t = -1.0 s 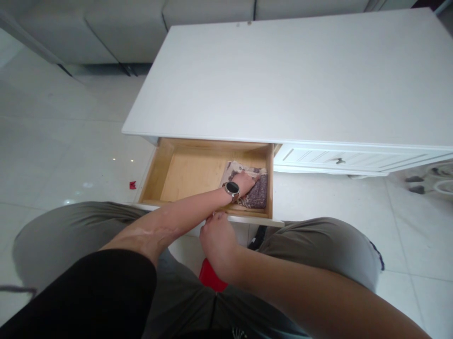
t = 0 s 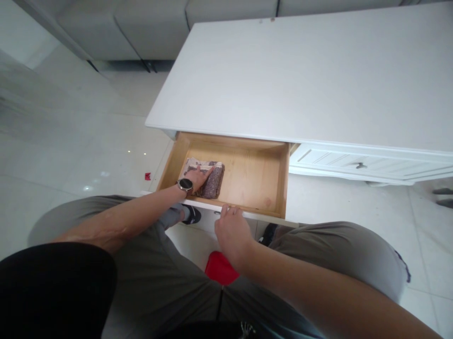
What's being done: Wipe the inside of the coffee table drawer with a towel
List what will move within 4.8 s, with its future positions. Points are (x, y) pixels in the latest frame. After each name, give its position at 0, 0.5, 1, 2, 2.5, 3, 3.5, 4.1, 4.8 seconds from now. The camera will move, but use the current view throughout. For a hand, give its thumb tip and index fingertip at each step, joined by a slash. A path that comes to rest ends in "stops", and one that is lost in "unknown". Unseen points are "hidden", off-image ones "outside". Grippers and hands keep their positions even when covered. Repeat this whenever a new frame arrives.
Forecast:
brown patterned towel: (203, 178) (197, 175) (202, 158) (241, 172) (261, 179) (251, 184) (201, 176) (197, 172) (204, 158)
left hand: (204, 181)/(211, 166) (191, 179)/(205, 164) (196, 167)/(206, 150) unknown
right hand: (223, 224)/(224, 222) (224, 224)/(225, 222) (223, 225)/(224, 219) (222, 226)/(221, 213) (222, 228)/(225, 220) (221, 225)/(224, 217) (222, 225)/(221, 218) stops

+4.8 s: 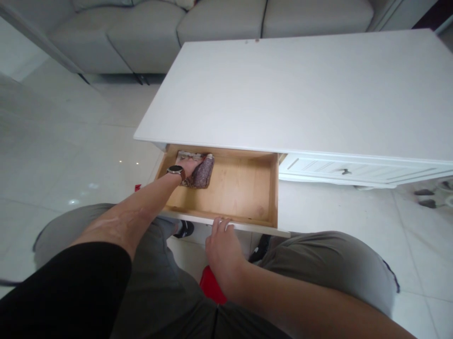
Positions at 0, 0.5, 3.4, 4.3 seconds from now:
brown patterned towel: (196, 169) (236, 173) (193, 172) hidden
left hand: (192, 179)/(202, 156) (230, 183)/(245, 161) (190, 177)/(199, 163) unknown

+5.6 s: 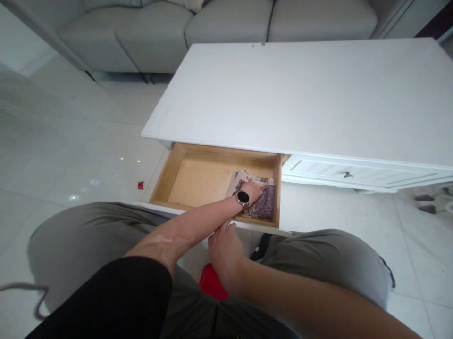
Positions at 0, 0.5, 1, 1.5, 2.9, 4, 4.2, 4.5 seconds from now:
brown patterned towel: (254, 194) (231, 190) (193, 184) (194, 180) hidden (256, 193) (250, 194) (228, 190)
left hand: (252, 198)/(265, 186) (231, 193)/(241, 179) (188, 186)/(197, 173) (191, 185)/(199, 168) unknown

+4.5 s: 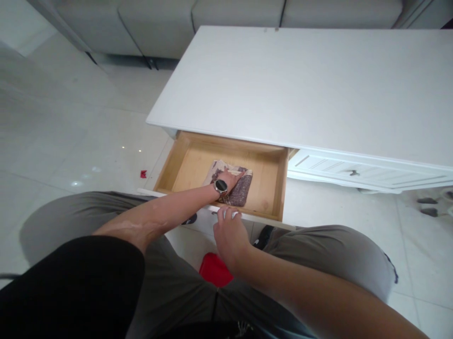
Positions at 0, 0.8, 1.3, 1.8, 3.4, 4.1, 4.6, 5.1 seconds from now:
brown patterned towel: (231, 183) (197, 175) (203, 159) (244, 168) (255, 178) (225, 162) (203, 142) (270, 154)
left hand: (229, 183)/(243, 172) (192, 178)/(204, 163) (197, 165)/(210, 152) (235, 169)/(250, 158) (196, 222)/(203, 215) (203, 213)/(208, 215) (210, 211)/(225, 209) (212, 211)/(224, 206)
right hand: (220, 227)/(220, 222) (221, 228)/(222, 222) (220, 228)/(222, 222) (219, 232)/(222, 221) (263, 196)/(255, 179) (227, 170)/(219, 164) (201, 144)/(198, 145) (270, 157)/(259, 157)

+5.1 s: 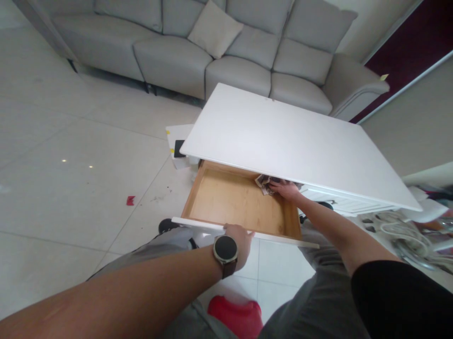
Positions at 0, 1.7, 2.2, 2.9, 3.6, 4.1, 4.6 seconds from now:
brown patterned towel: (274, 185) (288, 191) (289, 193) (288, 194) (288, 193) (288, 193) (290, 205)
left hand: (246, 241)/(251, 235) (242, 249)/(251, 233) (241, 248)/(250, 235) (244, 244)/(251, 236) (247, 243)/(248, 241) stops
right hand: (275, 187)/(263, 186) (282, 199)/(280, 192) (283, 203)/(282, 196) (283, 204)/(282, 195) (282, 204)/(281, 194) (281, 203)/(279, 194) (285, 216)/(282, 211)

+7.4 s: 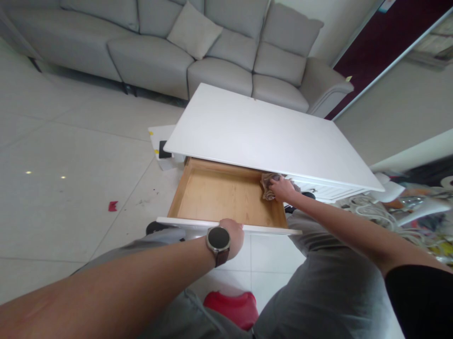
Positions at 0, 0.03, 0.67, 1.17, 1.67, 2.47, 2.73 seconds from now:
brown patterned towel: (275, 186) (275, 185) (273, 209) (255, 187) (256, 185) (263, 182) (261, 187)
right hand: (276, 193)/(272, 191) (275, 193)/(272, 191) (274, 219)/(271, 216) (260, 187)/(252, 189) (262, 185)/(250, 189) (274, 176)/(259, 178) (277, 179)/(263, 177)

